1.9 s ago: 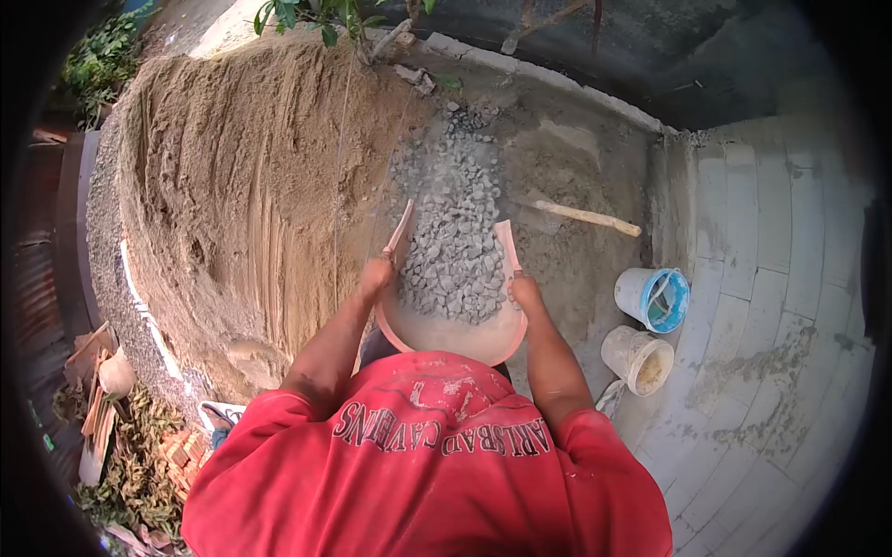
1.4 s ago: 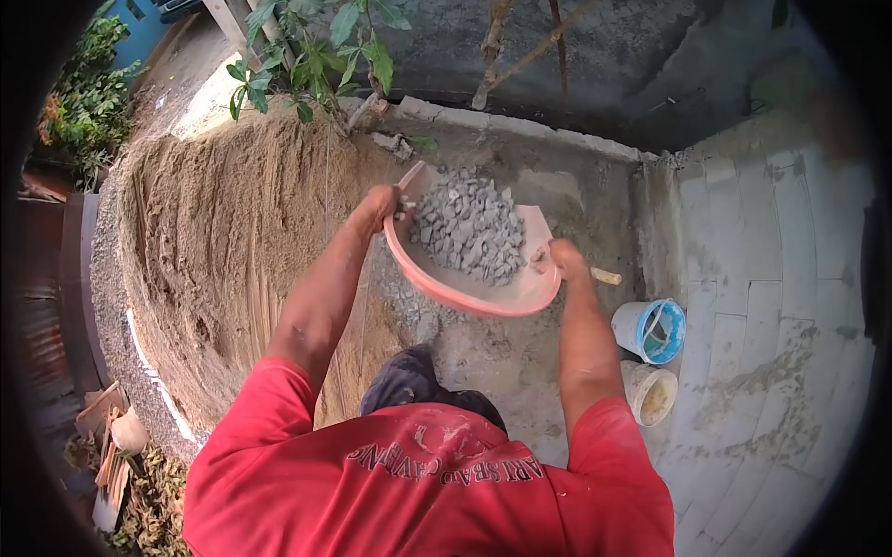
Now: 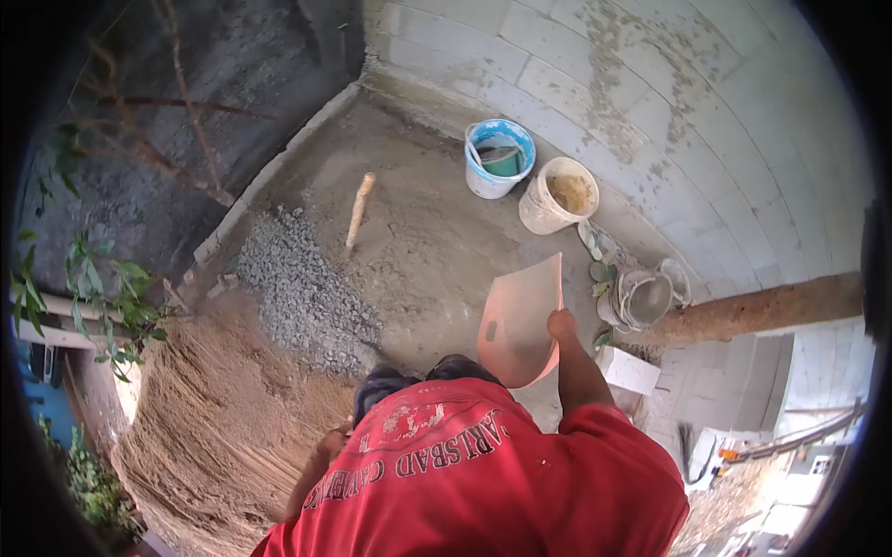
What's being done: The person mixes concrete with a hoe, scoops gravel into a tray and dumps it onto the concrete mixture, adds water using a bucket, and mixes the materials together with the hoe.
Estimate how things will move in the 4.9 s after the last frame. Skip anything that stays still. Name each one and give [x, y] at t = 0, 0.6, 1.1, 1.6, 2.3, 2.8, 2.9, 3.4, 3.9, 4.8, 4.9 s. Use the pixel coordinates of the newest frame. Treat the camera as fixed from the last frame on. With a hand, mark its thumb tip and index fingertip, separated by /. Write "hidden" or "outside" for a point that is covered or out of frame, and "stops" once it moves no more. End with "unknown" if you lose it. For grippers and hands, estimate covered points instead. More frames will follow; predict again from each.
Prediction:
pink plastic scoop tray: [521, 323] [561, 434] [491, 482] [458, 461] [435, 481] hidden outside outside stops
left hand: [351, 423]/[355, 431] [419, 283]/[411, 286] [589, 323]/[580, 321] [579, 347]/[573, 342] [601, 444]/[598, 438] [593, 420]/[591, 414] [593, 408]/[591, 400] [600, 422]/[598, 412] [615, 384]/[607, 388] [597, 319]/[583, 320] [583, 308]/[570, 314]
right hand: [552, 317]/[555, 317] [558, 442]/[558, 448] [496, 469]/[487, 479] [455, 468]/[443, 464] [412, 511]/[405, 501] outside outside [452, 464]/[442, 456] [544, 355]/[533, 345] [554, 192]/[550, 190] [544, 172]/[540, 167]

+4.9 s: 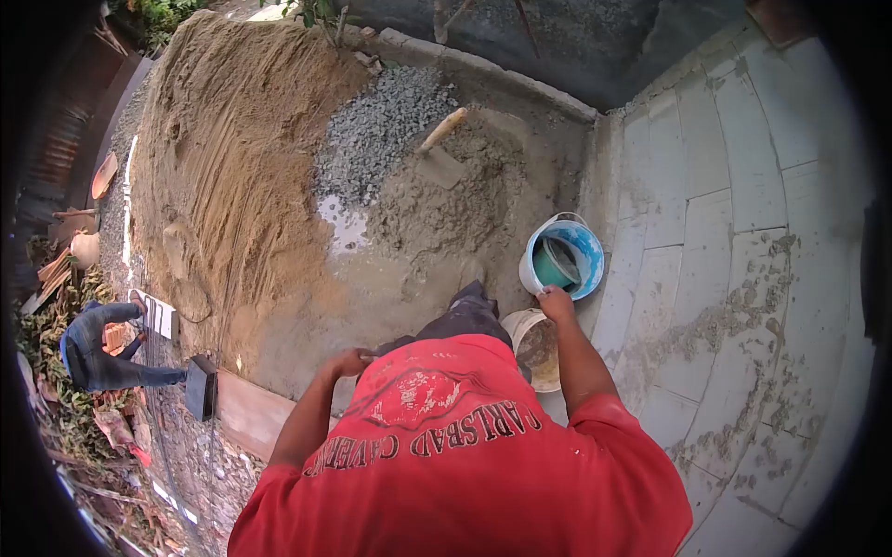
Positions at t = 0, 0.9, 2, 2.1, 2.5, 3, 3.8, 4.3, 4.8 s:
wooden-handled hoe: [439, 134] [434, 136] [427, 141] [424, 144] [418, 154] [424, 151] [423, 149] [425, 150] [432, 169]
small green bucket: [556, 263] [557, 265] [588, 210] [585, 186] [535, 123] [524, 66] [578, 217] [567, 253] hidden
left hand: [376, 365]/[373, 356] [454, 110]/[448, 108] [452, 124]/[442, 125] [446, 129]/[438, 134] [436, 137]/[428, 139] [449, 135]/[441, 138] [448, 133]/[441, 136] [444, 135]/[436, 130] [455, 167]/[455, 171]
right hand: [539, 294]/[546, 291] [548, 260]/[549, 258] [597, 240]/[592, 231] [600, 214]/[594, 207] [548, 125]/[544, 121] [515, 62]/[517, 52] [596, 222]/[596, 222] [584, 261]/[596, 251] [450, 154]/[461, 157]

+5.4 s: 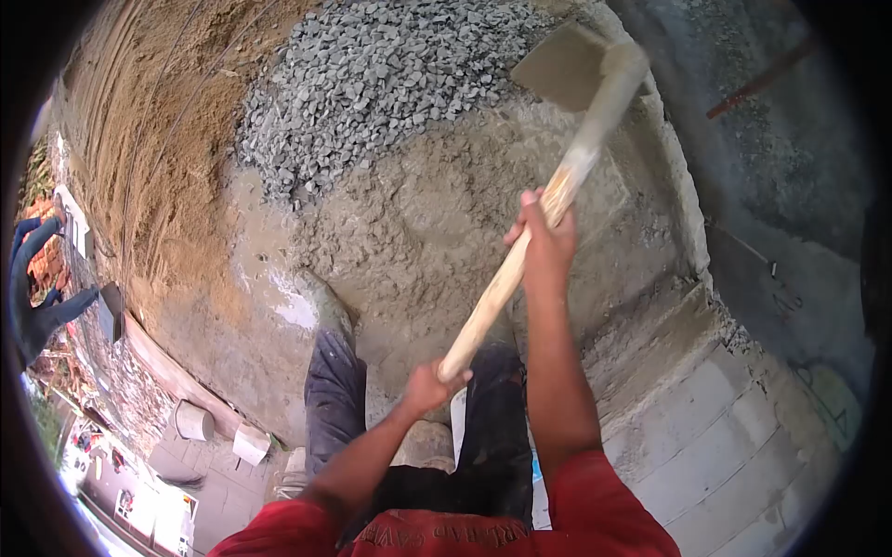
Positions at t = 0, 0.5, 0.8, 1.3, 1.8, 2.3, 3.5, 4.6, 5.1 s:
wooden-handled hoe: [549, 209] [486, 184] [497, 236] [513, 137] [540, 167] [460, 98] [492, 166] [435, 255] [453, 146]
left hand: [470, 375]/[454, 364] [456, 316]/[438, 318] [476, 384]/[458, 385] [457, 241]/[446, 237] [417, 264]/[413, 251] [440, 205]/[432, 211] [425, 287]/[413, 282] [375, 409]/[358, 406] [452, 293]/[441, 293]
right hand: [528, 194]/[538, 197] [476, 167]/[484, 170] [484, 226]/[486, 231] [512, 112]/[516, 117] [513, 148]/[521, 153] [465, 61]/[480, 61] [486, 141]/[485, 149] [422, 237]/[426, 244] [439, 121]/[442, 129]

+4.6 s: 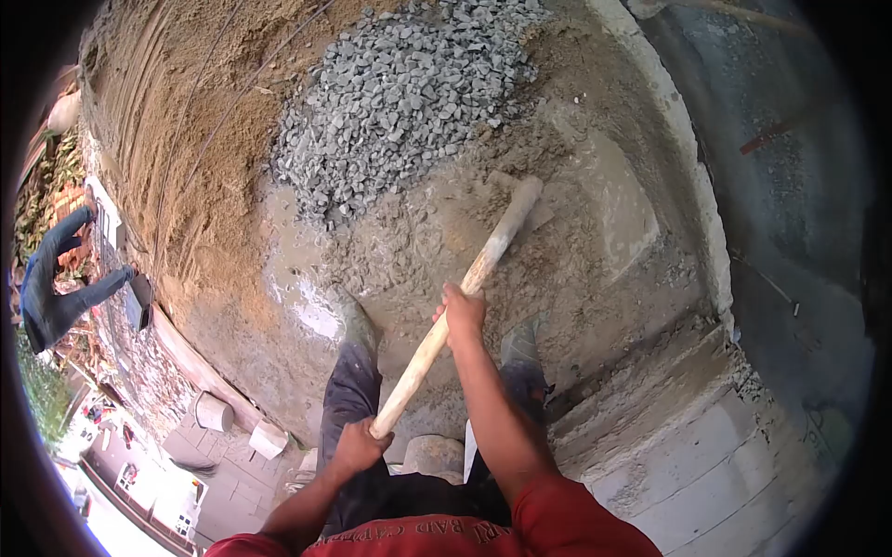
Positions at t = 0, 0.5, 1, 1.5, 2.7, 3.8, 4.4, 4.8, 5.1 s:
wooden-handled hoe: [460, 299] [484, 192] [565, 314] [492, 295] [515, 302] [475, 203] [568, 187] [489, 326] [556, 257]
left hand: [392, 435]/[377, 430] [474, 333]/[463, 331] [507, 445]/[496, 438] [474, 415]/[465, 420] [453, 396]/[445, 386] [495, 334]/[486, 334] [529, 299]/[519, 292] [468, 461]/[457, 456] [478, 396]/[472, 385]
right hand: [449, 281]/[452, 287] [471, 166]/[474, 174] [549, 319]/[555, 318] [492, 267]/[502, 266] [519, 266]/[519, 273] [459, 185]/[461, 190] [564, 152]/[564, 161] [475, 324]/[476, 332] [526, 255]/[540, 255]

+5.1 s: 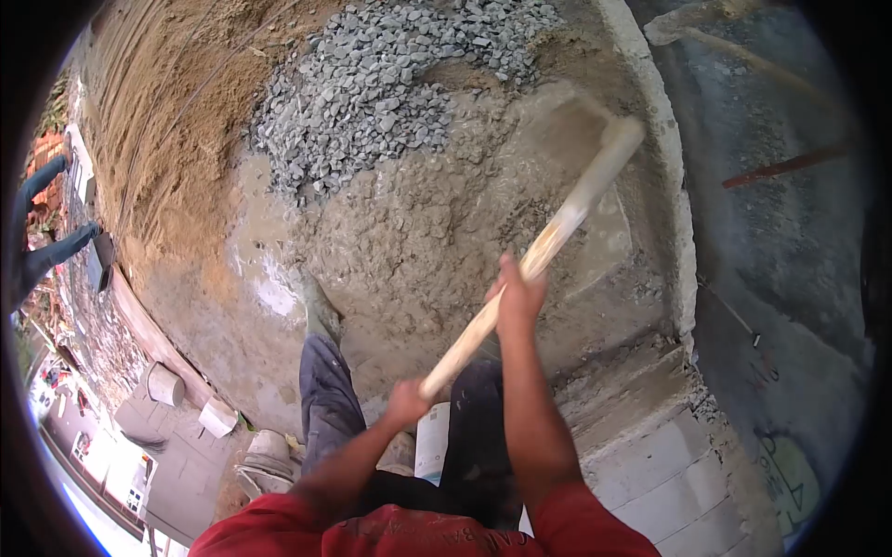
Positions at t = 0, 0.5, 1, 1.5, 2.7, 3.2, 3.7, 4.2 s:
wooden-handled hoe: [532, 262] [433, 212] [541, 291] [481, 319] [505, 287] [444, 270] [520, 229] [391, 267]
left hand: [438, 393]/[432, 381] [425, 358]/[412, 357] [458, 410]/[446, 404] [411, 432]/[403, 424] [415, 418]/[403, 408] [421, 413]/[408, 413] [428, 374]/[422, 363] [401, 417]/[390, 418]
right hand: [505, 256]/[519, 258] [424, 194]/[434, 195] [525, 291]/[533, 292] [464, 321]/[468, 322] [486, 291]/[496, 288] [433, 264]/[448, 259] [491, 231]/[512, 226] [377, 268]/[393, 259]

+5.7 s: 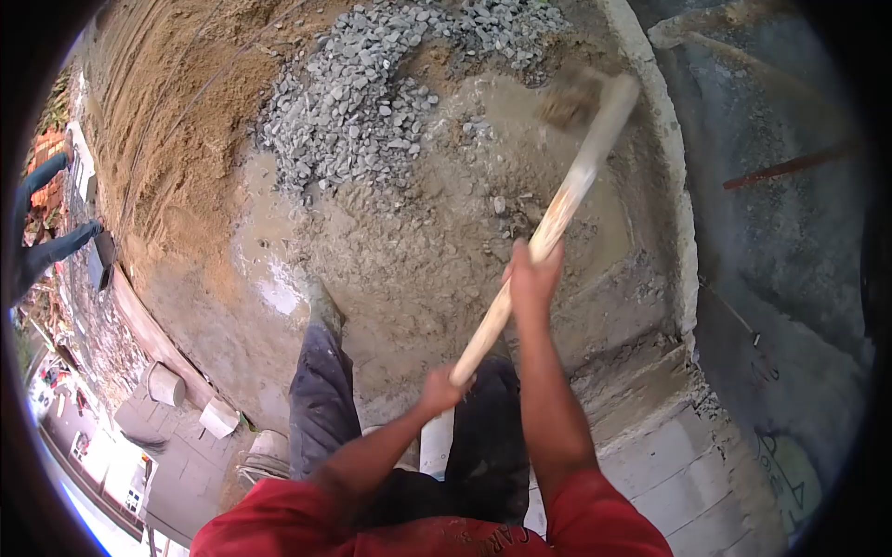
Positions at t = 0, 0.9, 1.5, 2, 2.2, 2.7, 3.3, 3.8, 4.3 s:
wooden-handled hoe: [545, 240] [474, 342] [449, 327] [368, 354] [395, 272] [414, 225] [517, 205] [425, 324] [447, 333]
left hand: [475, 378]/[463, 373] [429, 485]/[420, 474] [374, 441]/[367, 428] [311, 465]/[304, 454] [373, 424]/[363, 417] [408, 338]/[397, 331] [486, 351]/[473, 344] [409, 459]/[399, 452] [413, 461]/[398, 453]
right hand: [520, 241]/[544, 235] [452, 358]/[466, 351] [446, 304]/[447, 311] [359, 341]/[368, 341] [376, 264]/[390, 261] [395, 192]/[398, 198] [495, 201]/[514, 199] [416, 313]/[424, 313] [436, 324]/[442, 326]

